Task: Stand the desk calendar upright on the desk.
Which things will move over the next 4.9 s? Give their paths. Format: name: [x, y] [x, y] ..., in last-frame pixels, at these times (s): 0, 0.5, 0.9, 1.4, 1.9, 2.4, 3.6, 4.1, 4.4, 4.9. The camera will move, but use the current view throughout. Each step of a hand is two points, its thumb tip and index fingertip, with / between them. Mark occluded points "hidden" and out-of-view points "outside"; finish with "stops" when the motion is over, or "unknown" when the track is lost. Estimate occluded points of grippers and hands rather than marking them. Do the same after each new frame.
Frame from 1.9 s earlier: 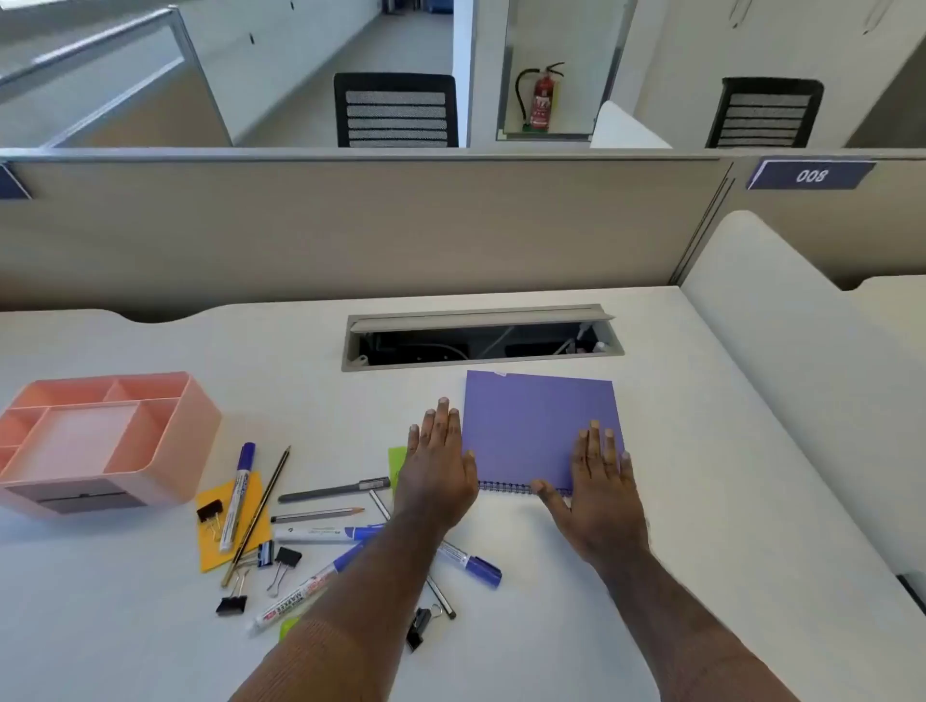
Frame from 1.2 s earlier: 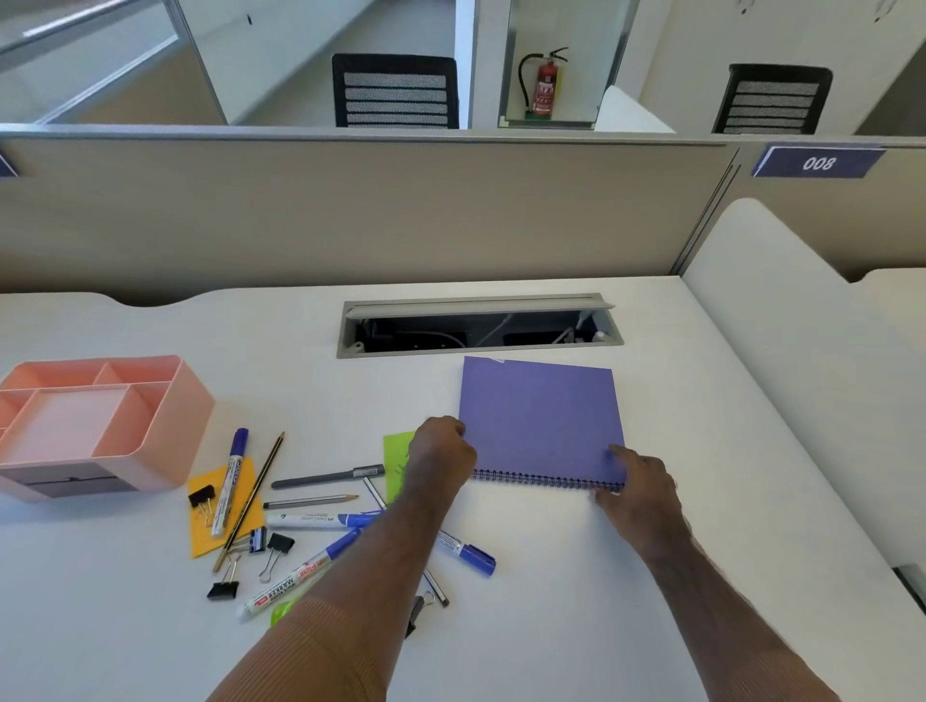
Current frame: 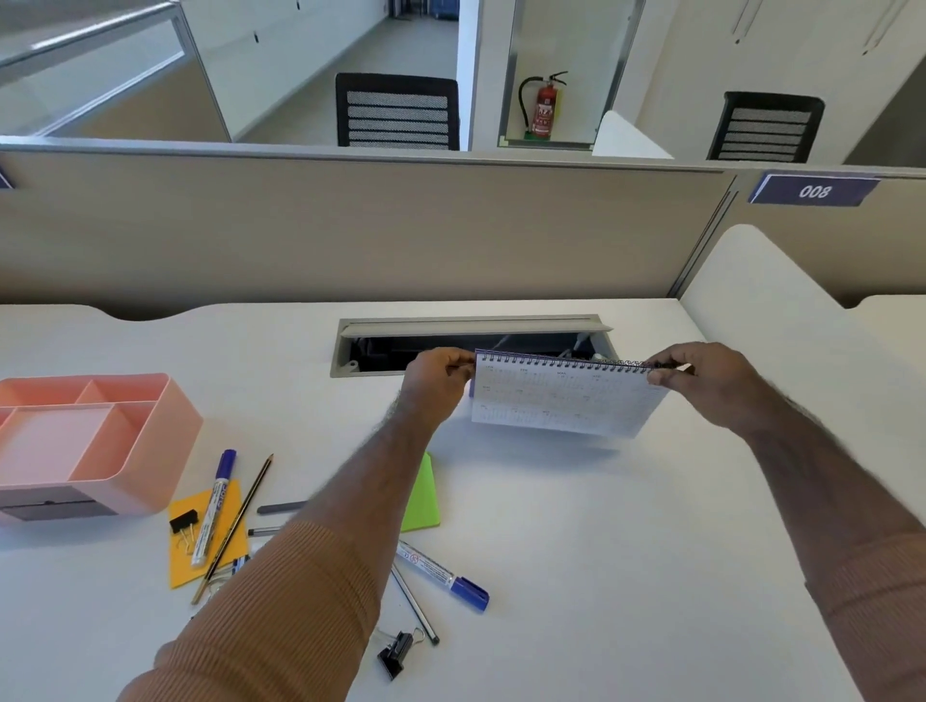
left hand: [469, 368]/[478, 363] [473, 361]/[483, 357] [464, 366]/[484, 360] [468, 370]/[485, 352] [462, 364]/[482, 359] [467, 377]/[481, 374] [473, 381]/[480, 383] [463, 386]/[479, 382] [456, 394]/[460, 375] [398, 489]/[373, 432]
right hand: [651, 374]/[646, 372] [656, 356]/[652, 354] [651, 375]/[656, 346] [653, 378]/[669, 337] [653, 372]/[668, 338] [638, 422]/[650, 404] [631, 456]/[632, 444] [631, 458]/[639, 445] [639, 469]/[663, 441] [644, 511]/[696, 468]

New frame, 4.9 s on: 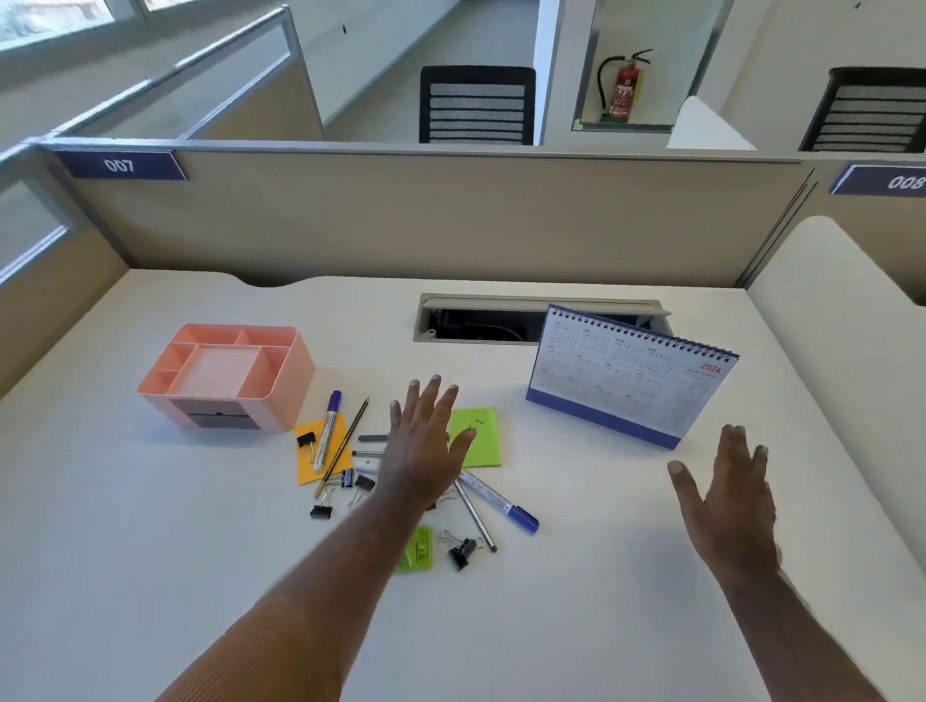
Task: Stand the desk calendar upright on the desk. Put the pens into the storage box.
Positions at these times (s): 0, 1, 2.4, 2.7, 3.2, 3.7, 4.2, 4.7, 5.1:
white marker with blue cap: [499, 501] [468, 488] [188, 400] [78, 343] [115, 353] [103, 357] [67, 352] stops
white marker with blue cap: hidden [359, 512] [366, 510] [367, 511] [382, 488] [352, 460] [319, 455] [150, 371] [104, 329]
white marker with blue cap: [368, 465] [368, 465] [368, 465] [368, 465] [368, 465] [368, 465] [368, 465] [389, 469] [396, 475]
left hand: [470, 428]/[452, 383] [263, 495]/[249, 444] [171, 406]/[175, 390] [59, 346]/[62, 333] [124, 345]/[137, 335] [135, 353]/[129, 327] [263, 465]/[287, 461] [88, 369]/[95, 364] [71, 316]/[69, 309]
right hand: [679, 466]/[732, 436] [489, 510]/[489, 479] [411, 501]/[395, 489] [404, 497]/[397, 487] [425, 488]/[414, 482] [370, 493]/[359, 486] [278, 473]/[280, 458] [421, 483]/[424, 465] [427, 483]/[425, 473]

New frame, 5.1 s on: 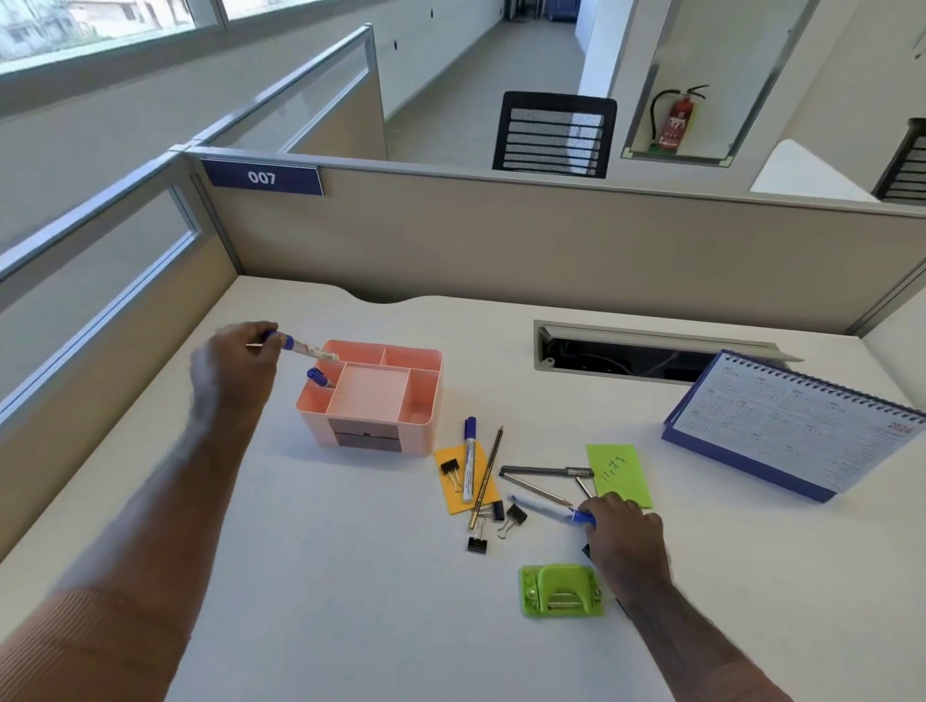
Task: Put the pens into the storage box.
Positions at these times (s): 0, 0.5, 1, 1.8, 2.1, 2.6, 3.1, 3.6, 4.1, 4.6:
white marker with blue cap: [301, 347] [323, 366] [323, 370] stops
white marker with blue cap: [554, 510] [548, 487] [552, 468] [444, 415] [325, 344] [306, 355] [316, 369] stops
white marker with blue cap: [469, 459] [469, 459] [469, 459] [469, 459] [469, 459] [466, 452] [467, 450] [473, 426] [442, 406] [297, 347]
left hand: [275, 333]/[268, 325] [316, 355]/[310, 349] [352, 372]/[351, 350] [390, 412]/[393, 402] [286, 333]/[281, 325] [301, 342]/[294, 336] [315, 353]/[307, 348] [380, 358]/[384, 360] [397, 382]/[405, 374] [270, 323]/[265, 317]
right hand: [591, 521]/[583, 510] [584, 510]/[574, 503] [535, 507]/[535, 486] [521, 507]/[519, 489] [496, 507]/[485, 483] [471, 495]/[474, 488] [489, 474]/[490, 468] [508, 457]/[502, 444] [504, 433]/[501, 420] [539, 465]/[532, 454]

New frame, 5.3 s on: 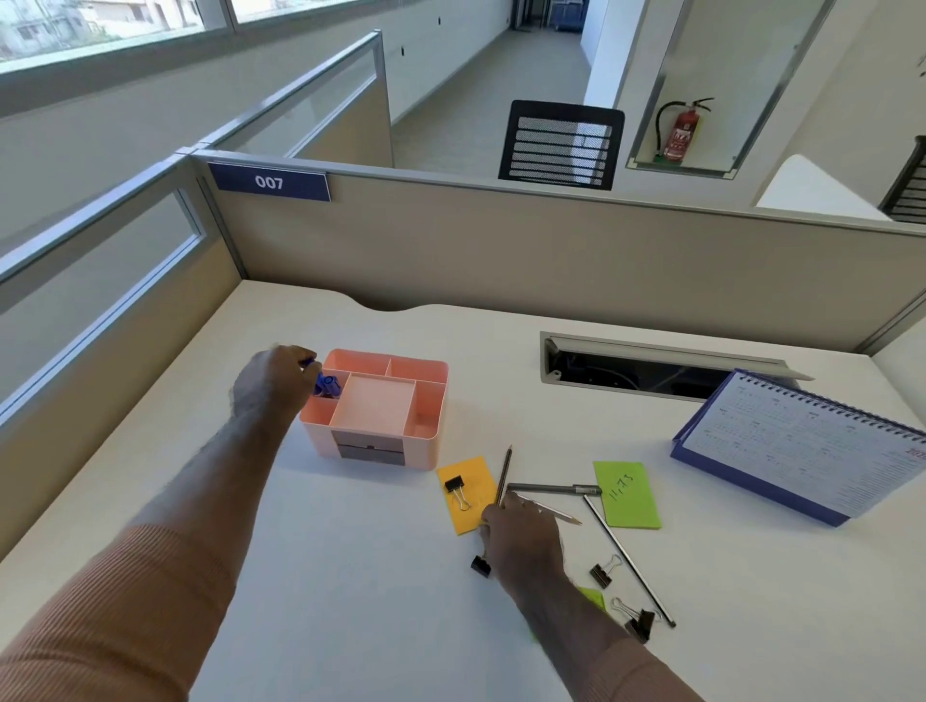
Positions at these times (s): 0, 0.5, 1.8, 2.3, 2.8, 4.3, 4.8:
black and gold pencil: [501, 485] [491, 470] [264, 384] [301, 412] hidden [319, 419] [319, 419]
long silver pen: [628, 560] [628, 560] [616, 543] [621, 523] [578, 501] [230, 394] [273, 408]
left hand: [314, 360]/[307, 356] [311, 356]/[306, 329] [221, 368]/[226, 364] [289, 402]/[289, 395] [358, 430]/[358, 401] [154, 385]/[156, 379] [248, 401]/[245, 388]
right hand: [487, 521]/[492, 521] [503, 502]/[500, 498] [628, 555]/[636, 556] [633, 545]/[630, 549] [560, 516]/[559, 502] [581, 536]/[563, 530] [573, 529]/[562, 509]

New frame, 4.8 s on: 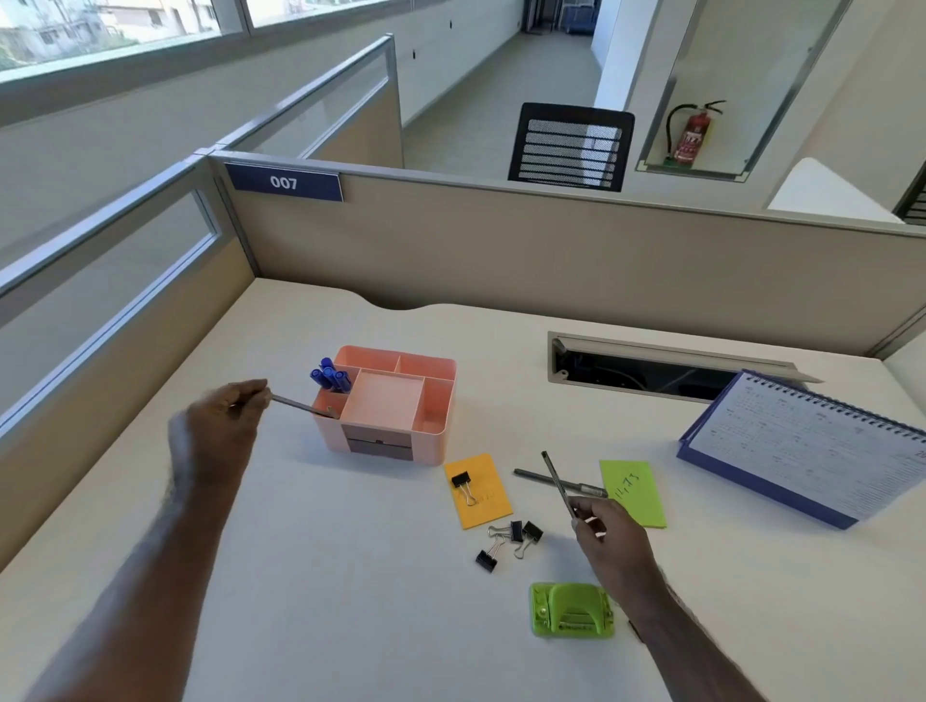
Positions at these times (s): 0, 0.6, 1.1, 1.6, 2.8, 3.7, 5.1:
long silver pen: [287, 401] [289, 400] [228, 390] [283, 392] [319, 402] stops
short silver pen: [563, 491] [564, 491] [564, 489] [565, 486] [515, 489] [310, 404] hidden
left hand: [262, 393]/[260, 381] [276, 396]/[272, 386] [164, 364]/[157, 353] [257, 381]/[249, 373] [454, 485]/[462, 475] [295, 399]/[300, 396] [378, 469]/[386, 456]
right hand: [579, 526]/[568, 506] [578, 528]/[568, 509] [576, 523]/[568, 507] [571, 522]/[565, 508] [488, 496]/[494, 482] [647, 525]/[638, 514] [585, 496]/[573, 484]

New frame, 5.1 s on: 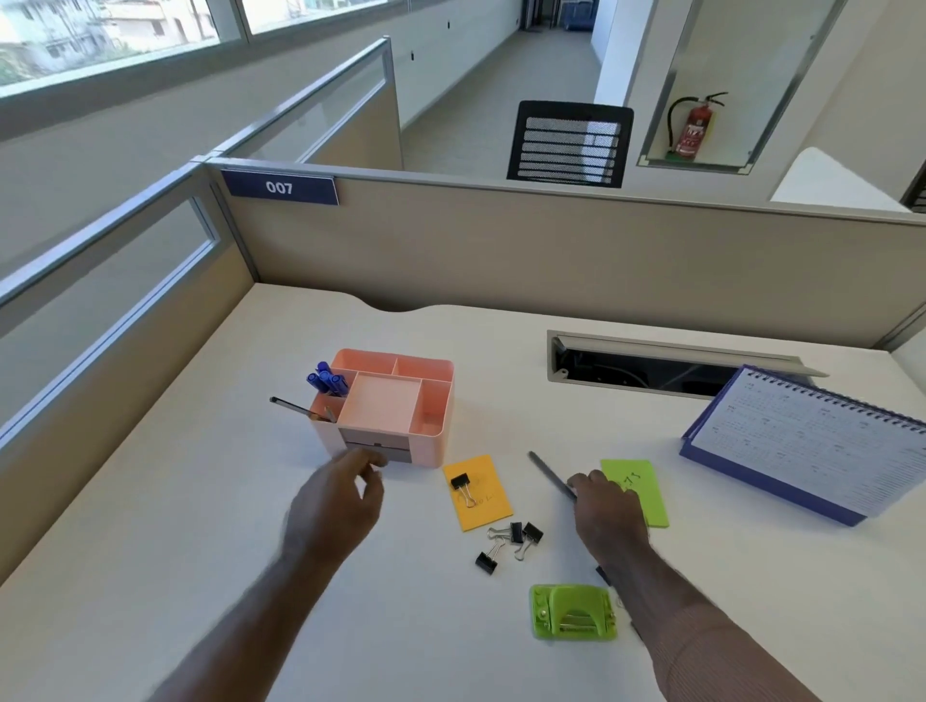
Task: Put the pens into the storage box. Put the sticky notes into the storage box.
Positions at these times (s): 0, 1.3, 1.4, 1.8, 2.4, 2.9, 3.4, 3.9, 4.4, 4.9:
dark gray capped pen: [557, 479] [334, 354] [343, 356] [361, 361] [389, 369] stops
green sticky note pad: [637, 489] [637, 489] [637, 489] [637, 489] [637, 490] [559, 467] [490, 406] [422, 364] [435, 376] [425, 375]
left hand: [375, 473]/[382, 459] [327, 341]/[322, 333] [335, 344]/[332, 339] [347, 347]/[344, 349] [366, 331]/[365, 322] [512, 437]/[514, 398] [460, 386]/[465, 379] [402, 346]/[410, 343] [422, 371]/[430, 367] [438, 421]/[455, 414]
right hand: [585, 496]/[574, 484] [636, 505]/[629, 493] [643, 514]/[635, 504] [656, 532]/[653, 516] [612, 521]/[668, 508] [573, 485]/[571, 476] [585, 470]/[583, 459] [615, 492]/[610, 481] [524, 503]/[518, 489] [475, 512]/[502, 489]

